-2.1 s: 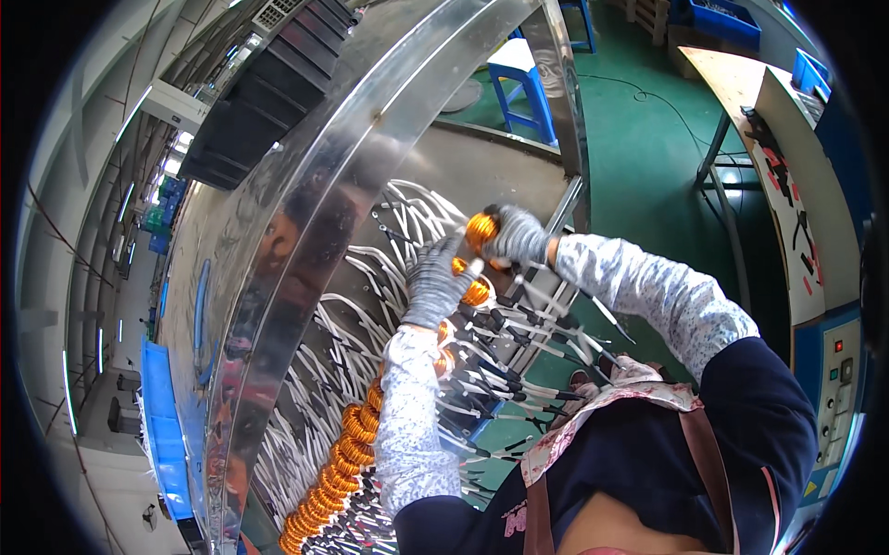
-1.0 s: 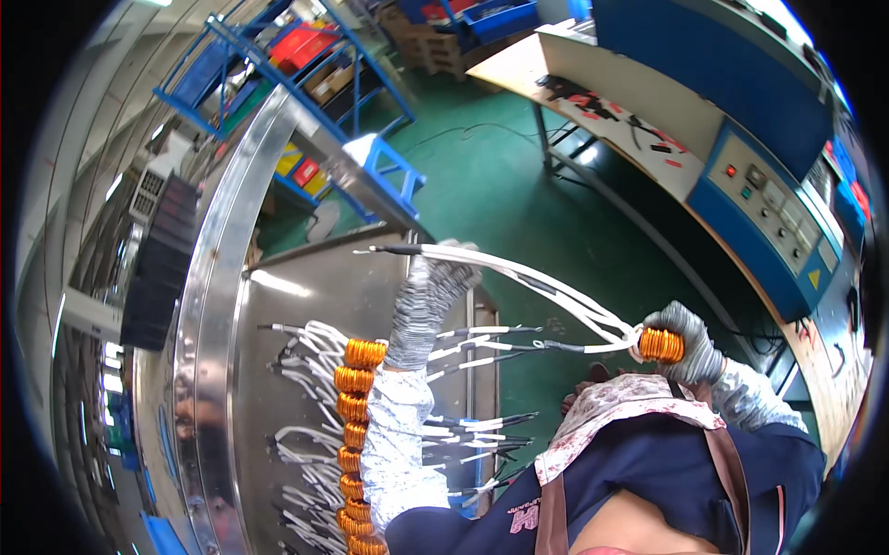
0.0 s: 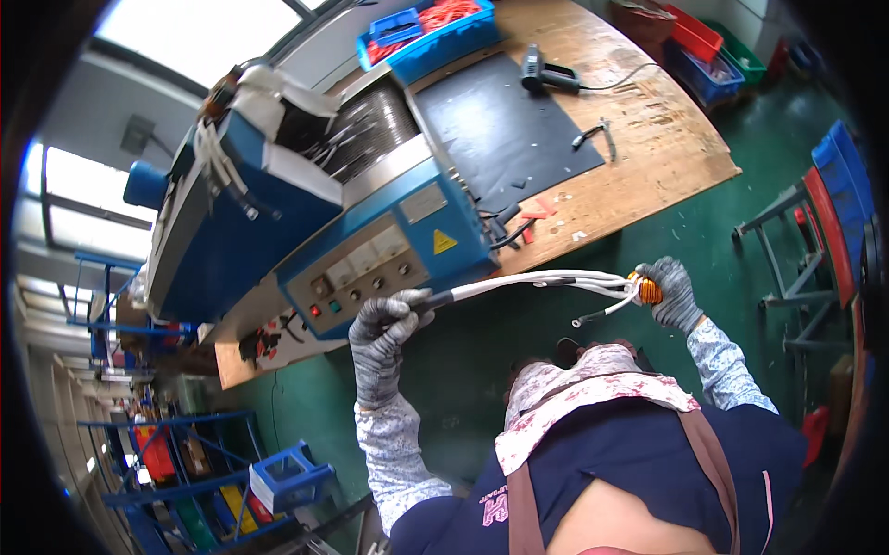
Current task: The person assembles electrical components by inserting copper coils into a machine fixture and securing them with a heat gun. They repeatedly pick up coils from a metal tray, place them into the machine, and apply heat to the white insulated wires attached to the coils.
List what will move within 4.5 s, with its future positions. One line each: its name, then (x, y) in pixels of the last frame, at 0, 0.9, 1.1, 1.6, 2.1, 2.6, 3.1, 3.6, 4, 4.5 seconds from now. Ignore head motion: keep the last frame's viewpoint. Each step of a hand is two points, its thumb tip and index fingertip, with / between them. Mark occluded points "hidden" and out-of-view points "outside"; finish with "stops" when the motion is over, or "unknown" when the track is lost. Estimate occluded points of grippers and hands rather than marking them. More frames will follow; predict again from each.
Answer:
copper coil with white wires: (647, 290) (506, 111) (502, 115) (505, 111) (505, 108) (499, 100) (506, 97) (510, 93) (508, 95) (502, 111)
black heat-shrink sleeve: (518, 182) (518, 182) (518, 182) (518, 182) hidden hidden hidden (614, 199) (615, 206) (615, 218)
left hand: (418, 323)/(409, 309) (554, 264)/(556, 264) (563, 254)/(564, 259) (598, 244)/(590, 248) (580, 226)/(585, 230) (573, 194)/(581, 202) (589, 178)/(595, 190) (600, 175)/(604, 184) (602, 175)/(606, 183) (596, 201)/(595, 205)
right hand: (650, 296)/(641, 269) (498, 99)/(489, 98) (516, 95)/(504, 92) (565, 190)/(565, 175) (518, 179)/(512, 167) (588, 156)/(585, 164) (634, 191)/(625, 206) (623, 174)/(618, 187) (626, 178)/(622, 191) (585, 104)/(583, 93)

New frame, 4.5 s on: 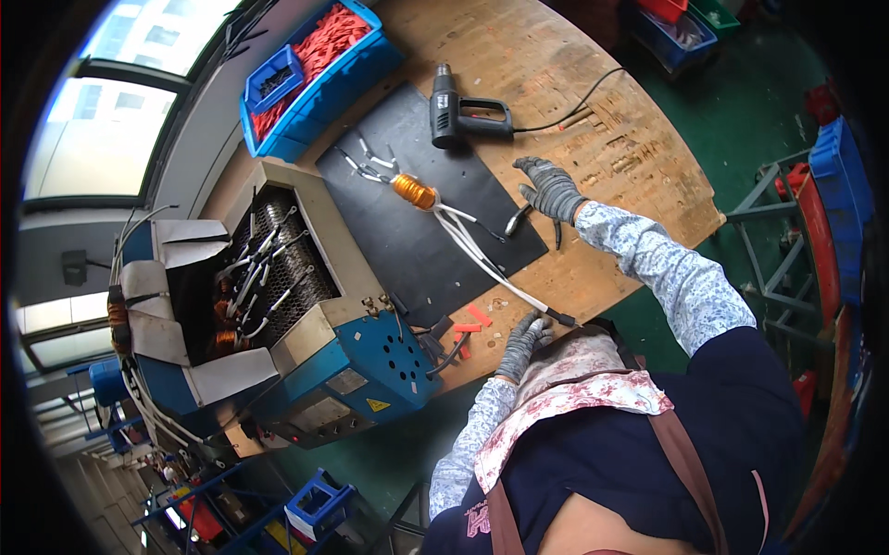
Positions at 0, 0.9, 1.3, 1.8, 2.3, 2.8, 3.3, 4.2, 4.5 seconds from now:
black heat gun: (456, 115) (580, 251) (618, 359) (600, 364) (604, 369) (615, 365) (613, 359) stops
left hand: (539, 321)/(540, 314) (519, 381)/(515, 370) (506, 407)/(505, 400) (491, 448)/(489, 442) (519, 448)/(519, 442) (509, 445)/(508, 439) (517, 450)/(518, 445) (515, 448)/(515, 443) (510, 446)/(510, 440)
right hand: (525, 186)/(522, 164) (624, 268)/(621, 246) (650, 381)/(651, 353) (632, 382)/(636, 361) (637, 382)/(640, 369) (644, 375)/(646, 361) (644, 372)/(644, 353) (640, 373)/(638, 350) (640, 375)/(635, 351)

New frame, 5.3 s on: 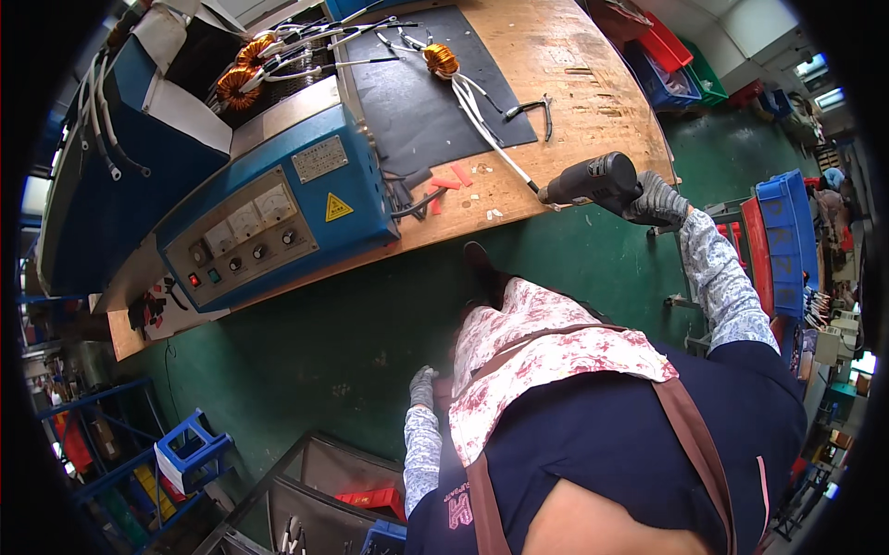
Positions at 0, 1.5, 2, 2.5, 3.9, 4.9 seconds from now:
black heat gun: (600, 182) (583, 82) stops
bunch of three copper coils: (246, 72) (270, 49) (282, 40) (297, 49) (546, 176) outside
left hand: (428, 368)/(428, 364) (291, 95)/(283, 86) (269, 59)/(269, 61) (243, 76)/(270, 70) (502, 188)/(495, 185) outside/(321, 529)
right hand: (629, 216)/(623, 196) (257, 17)/(266, 16) (293, 14)/(304, 30) (340, 38)/(334, 53) (574, 200)/(564, 204) (456, 525)/(432, 536)

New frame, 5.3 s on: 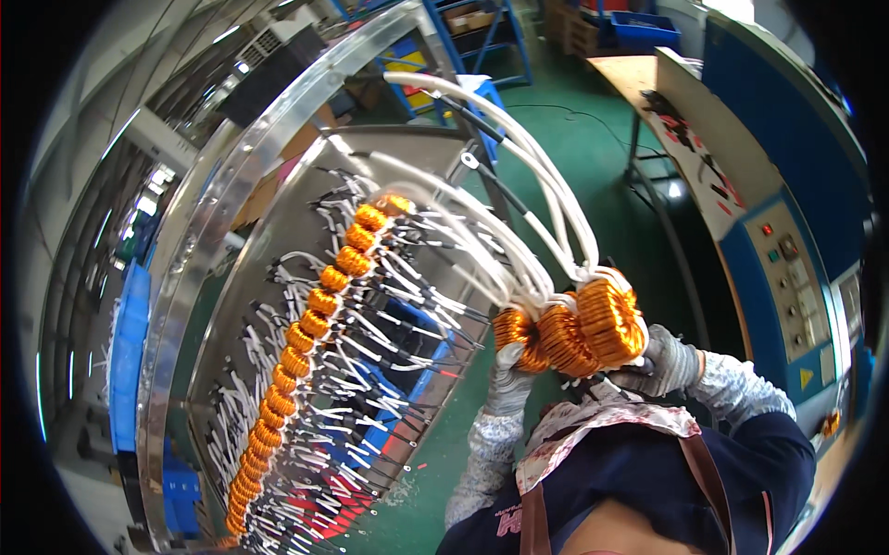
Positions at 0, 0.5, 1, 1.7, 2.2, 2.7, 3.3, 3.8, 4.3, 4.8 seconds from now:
bunch of three copper coils: (567, 334) (445, 169) (411, 140) (409, 152) (414, 159) (435, 138) hidden hidden hidden (412, 160)
left hand: (519, 348)/(532, 299) (395, 198)/(408, 187) (390, 176)/(397, 173) (410, 158)/(397, 150) (415, 177)/(405, 145) (443, 146)/(442, 133) (491, 136)/(485, 121) (685, 277)/(694, 265) (735, 363)/(734, 354) (757, 377)/(757, 366)
right hand: (621, 381)/(607, 362) (495, 201)/(506, 189) (436, 154)/(440, 160) (443, 163)/(451, 168) (433, 162)/(433, 170) (475, 166)/(481, 162) (706, 373)/(709, 378) (804, 416)/(809, 420) (818, 417)/(819, 425) unknown

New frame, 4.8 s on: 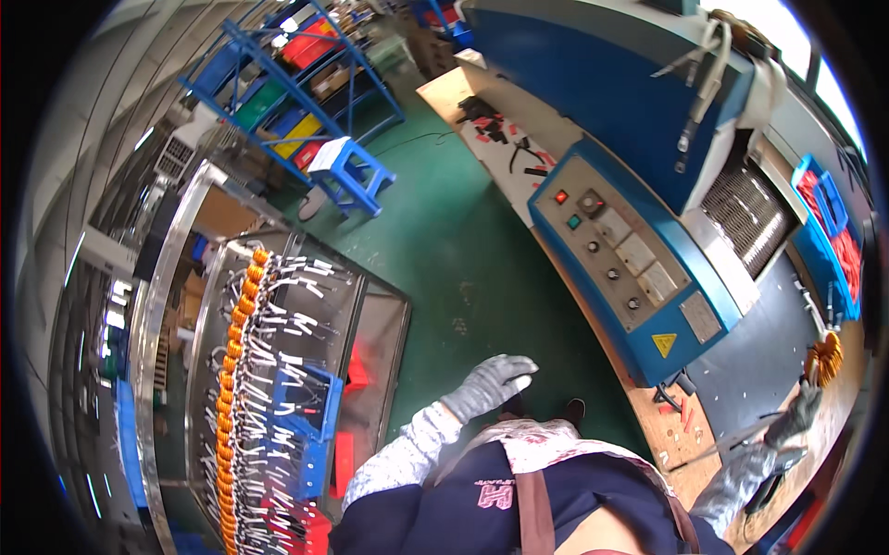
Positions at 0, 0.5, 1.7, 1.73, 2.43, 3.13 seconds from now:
copper coil with white wires: (825, 359) (532, 374) (249, 237) (247, 235) (261, 271) hidden
left hand: (527, 383)/(532, 369) (422, 395)/(415, 358) (267, 235)/(275, 234) (265, 235)/(273, 233) (292, 215)/(277, 219) (335, 147)/(337, 147)
right hand: (802, 397)/(809, 386) (587, 365)/(571, 333) (309, 253)/(306, 250) (307, 251)/(304, 247) (321, 255)/(322, 257) (394, 132)/(394, 133)

